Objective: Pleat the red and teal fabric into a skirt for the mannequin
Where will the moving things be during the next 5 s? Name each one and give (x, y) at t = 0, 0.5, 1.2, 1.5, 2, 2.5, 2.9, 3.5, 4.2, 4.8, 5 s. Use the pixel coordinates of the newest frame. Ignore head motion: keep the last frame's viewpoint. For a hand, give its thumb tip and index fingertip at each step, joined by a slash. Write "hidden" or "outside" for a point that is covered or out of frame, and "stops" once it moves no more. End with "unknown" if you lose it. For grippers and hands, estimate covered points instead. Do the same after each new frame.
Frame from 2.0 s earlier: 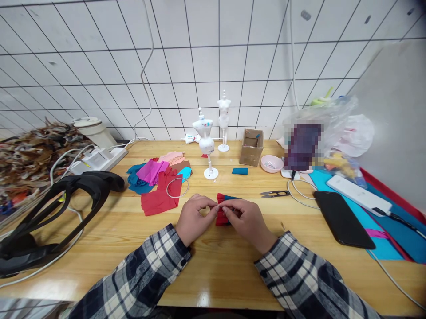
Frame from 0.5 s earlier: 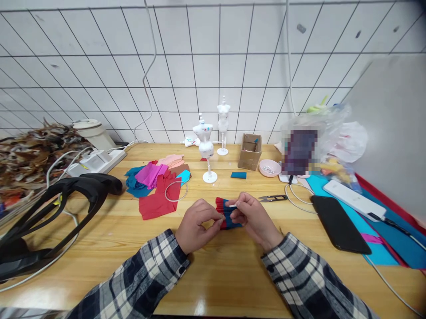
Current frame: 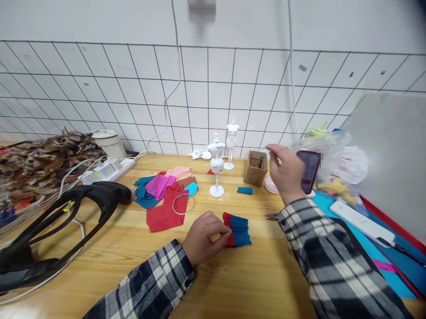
red and teal pleated fabric: (237, 230) (237, 230) (237, 230) (237, 230) (244, 230) (248, 230) (246, 227) stops
left hand: (228, 232)/(231, 236) (228, 230)/(232, 233) (227, 229)/(232, 229) (227, 226)/(227, 230) (235, 235)/(242, 223) (245, 237)/(243, 232) (241, 233)/(239, 224) (241, 225)/(238, 224) (243, 229)/(240, 225) (240, 224)/(238, 224) (242, 227)/(239, 221)
right hand: (271, 159)/(266, 153) (277, 172)/(275, 167) (231, 225)/(229, 225) (231, 224)/(229, 226) (243, 216)/(241, 220) (254, 221)/(249, 198) (255, 230)/(248, 199) (252, 229)/(245, 200) (251, 224)/(245, 199) (248, 226)/(241, 203) (248, 225)/(239, 204)

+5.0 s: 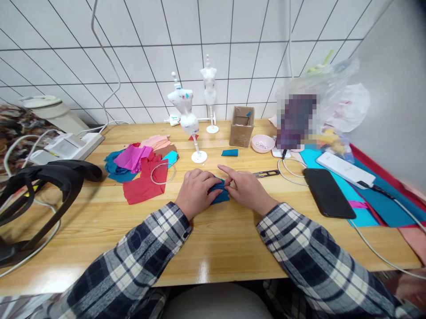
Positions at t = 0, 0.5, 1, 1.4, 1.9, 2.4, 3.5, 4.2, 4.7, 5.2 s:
red and teal pleated fabric: (220, 191) (220, 193) (213, 194) (212, 194) (210, 190) (212, 185) stops
left hand: (222, 190)/(220, 184) (222, 191)/(219, 190) (214, 182)/(212, 184) (215, 181)/(213, 183) (213, 178)/(212, 180) (213, 180)/(213, 181) (213, 180)/(212, 181) stops
right hand: (229, 187)/(218, 167) (228, 189)/(218, 169) (226, 188)/(217, 185) (227, 189)/(215, 183) (227, 190)/(213, 180) (229, 184)/(219, 176) (226, 185)/(215, 180) (225, 192)/(213, 179) (221, 198)/(208, 180) (228, 186)/(217, 177)

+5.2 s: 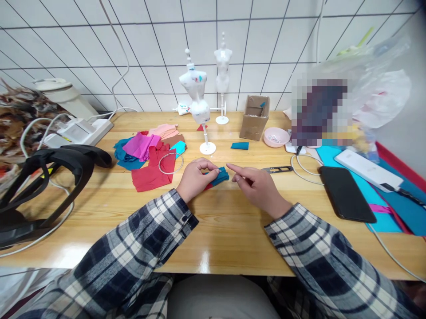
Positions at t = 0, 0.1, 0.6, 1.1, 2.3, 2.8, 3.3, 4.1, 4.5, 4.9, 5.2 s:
red and teal pleated fabric: (219, 177) (220, 178) (222, 186) (223, 190) (226, 187) (225, 186) (225, 186) (225, 185) (225, 185) (222, 184) (223, 190)
left hand: (220, 171)/(218, 174) (221, 171)/(219, 174) (225, 181)/(226, 174) (226, 186)/(224, 181) (226, 190)/(223, 191) (226, 190)/(224, 184) (226, 189)/(223, 184) (226, 187)/(222, 186) (226, 188)/(222, 188) (224, 180)/(221, 184) (225, 178)/(224, 181)
right hand: (237, 179)/(226, 170) (235, 181)/(229, 175) (245, 181)/(238, 174) (233, 186)/(229, 185) (236, 187)/(232, 187) (232, 189)/(229, 178) (234, 188)/(231, 184) (233, 187)/(230, 185) (234, 186)/(232, 188) (242, 180)/(231, 162) (232, 185)/(225, 180)

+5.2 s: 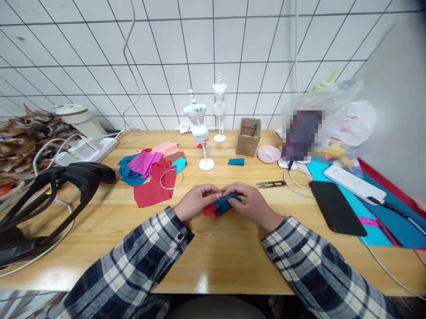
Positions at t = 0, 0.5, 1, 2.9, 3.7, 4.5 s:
red and teal pleated fabric: (222, 205) (222, 205) (222, 202) (211, 171) (217, 196) (211, 208)
white mini mannequin with colored pins: (199, 129) (199, 129) (199, 129) (197, 146) (189, 133) (207, 135)
left hand: (223, 194)/(222, 197) (220, 188)/(219, 190) (221, 187)/(218, 191) (198, 140)/(206, 138) (195, 140)/(192, 132) (214, 156)/(213, 151)
right hand: (230, 200)/(223, 195) (231, 201)/(224, 180) (227, 202)/(223, 182) (217, 152)/(213, 137) (231, 192)/(229, 183) (225, 185)/(221, 184)

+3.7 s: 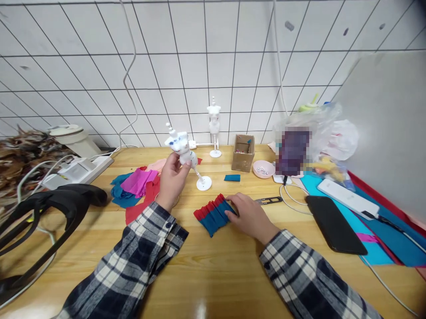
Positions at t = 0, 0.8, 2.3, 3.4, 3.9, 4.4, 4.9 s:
red and teal pleated fabric: (214, 215) (210, 231) stops
white mini mannequin with colored pins: (186, 154) (204, 154) stops
thin white tape roll: (166, 198) (166, 198) (168, 200) (171, 203) (170, 188) (204, 205) (204, 205)
large red fabric piece: (140, 207) (140, 207) (140, 207) (140, 207) (164, 215) (150, 228) (150, 228)
left hand: (192, 160)/(188, 152) (211, 174)/(209, 168) (167, 207)/(167, 208) (168, 206)/(171, 206) (170, 194)/(169, 194) (209, 225)/(214, 211) (208, 222)/(216, 214)
right hand: (229, 212)/(226, 202) (222, 204)/(219, 203) unknown

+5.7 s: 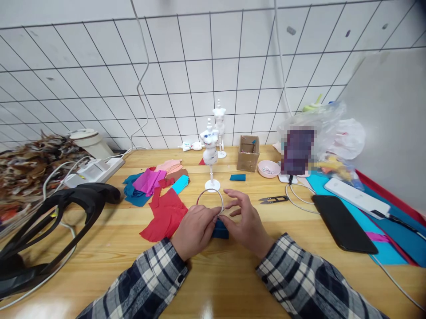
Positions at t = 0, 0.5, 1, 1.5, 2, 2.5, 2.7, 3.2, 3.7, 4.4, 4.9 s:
thin white tape roll: (210, 202) (207, 210) (172, 196) stops
small piece of white tape: hidden (215, 216) (232, 210) (219, 217) (218, 218) (217, 216) (218, 214) (219, 216) (218, 215) (220, 216) (220, 220)
left hand: (215, 221)/(221, 213) (214, 217)/(216, 221) (177, 199)/(180, 196) (218, 215)/(217, 222) (217, 217)/(216, 223) (218, 218)/(221, 219) (218, 218)/(221, 219) (218, 220)/(222, 219) (217, 220)/(220, 219) (217, 221)/(220, 218) (216, 225)/(219, 224)
right hand: (223, 217)/(226, 196) (223, 219)/(216, 219) (226, 213)/(225, 214) (219, 216)/(222, 218) (218, 216)/(220, 217) (222, 217)/(218, 215) (223, 216)/(220, 215) (224, 217)/(220, 218) (222, 218)/(219, 218) (222, 216)/(221, 218) (223, 220)/(223, 223)

